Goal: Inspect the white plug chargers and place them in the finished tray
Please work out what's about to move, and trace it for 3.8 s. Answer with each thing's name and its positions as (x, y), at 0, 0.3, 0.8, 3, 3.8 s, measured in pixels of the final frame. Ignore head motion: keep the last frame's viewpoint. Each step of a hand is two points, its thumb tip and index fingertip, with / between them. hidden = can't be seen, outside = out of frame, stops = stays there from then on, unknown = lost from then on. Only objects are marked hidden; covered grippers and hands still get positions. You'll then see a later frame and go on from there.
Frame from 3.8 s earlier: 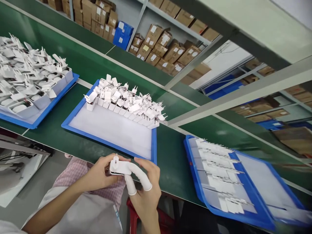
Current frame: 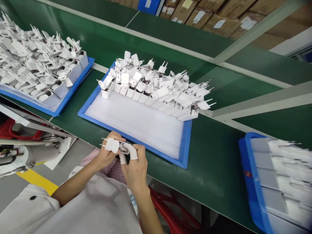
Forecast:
white plug charger: (113, 146) (115, 149) (116, 146) (122, 145) (122, 147)
left hand: (119, 148)/(126, 142) (122, 155)/(124, 139) (118, 149)/(120, 148) (117, 141)/(121, 139) (119, 138)/(125, 143)
right hand: (124, 150)/(124, 146) (125, 151)/(122, 148) (118, 152)/(120, 140) (125, 142)/(127, 140) (126, 144)/(127, 142)

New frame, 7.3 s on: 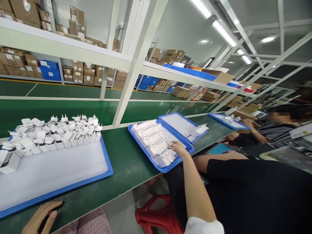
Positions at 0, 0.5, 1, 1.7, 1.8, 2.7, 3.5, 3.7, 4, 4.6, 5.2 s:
white plug charger: (10, 162) (10, 162) (4, 174) outside outside outside outside outside outside (50, 223) (45, 226)
right hand: (167, 134)/(169, 134) (131, 140)/(131, 136) (1, 173)/(15, 167) outside outside outside outside outside outside/(54, 217) (64, 224)/(52, 223) (63, 226)/(48, 220)

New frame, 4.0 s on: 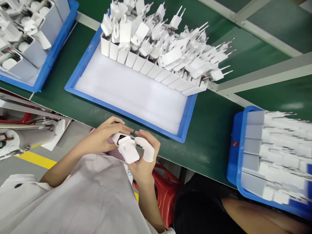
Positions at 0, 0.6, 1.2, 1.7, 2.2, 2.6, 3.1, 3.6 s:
white plug charger: (125, 146) (126, 137) (123, 136) (125, 138) (130, 138) (131, 139) (129, 139) (130, 141)
left hand: (123, 143)/(132, 137) (127, 140)/(128, 136) (125, 141)/(130, 131) (125, 134)/(128, 133) (123, 135)/(127, 134) (125, 136)/(130, 135) (127, 133)/(133, 134) (127, 133)/(133, 135)
right hand: (123, 146)/(134, 136) (130, 142)/(126, 137) (130, 143)/(123, 131) (128, 140)/(125, 134) (132, 141)/(131, 142) (131, 144)/(131, 138) (132, 147)/(128, 134) (135, 140)/(132, 137)

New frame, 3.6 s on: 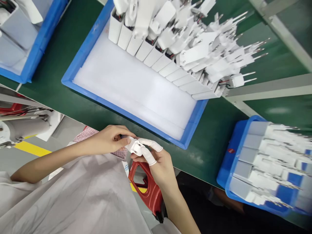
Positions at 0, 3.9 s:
left hand: (132, 138)/(137, 140) (96, 112)/(105, 114)
right hand: (141, 147)/(136, 141) (205, 92)/(205, 97)

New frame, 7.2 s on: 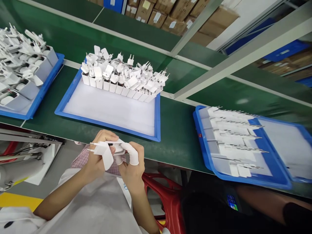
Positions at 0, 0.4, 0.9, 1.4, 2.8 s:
white plug charger: (108, 151) (111, 137) (107, 134) (111, 138) (112, 139)
left hand: (112, 143)/(118, 141) (115, 142)/(118, 137) (109, 139)/(112, 136) (107, 141)/(108, 133) (108, 142)/(111, 134)
right hand: (119, 151)/(120, 144) (116, 143)/(118, 139) (108, 138)/(108, 132) (112, 140)/(109, 134) (116, 142)/(103, 131)

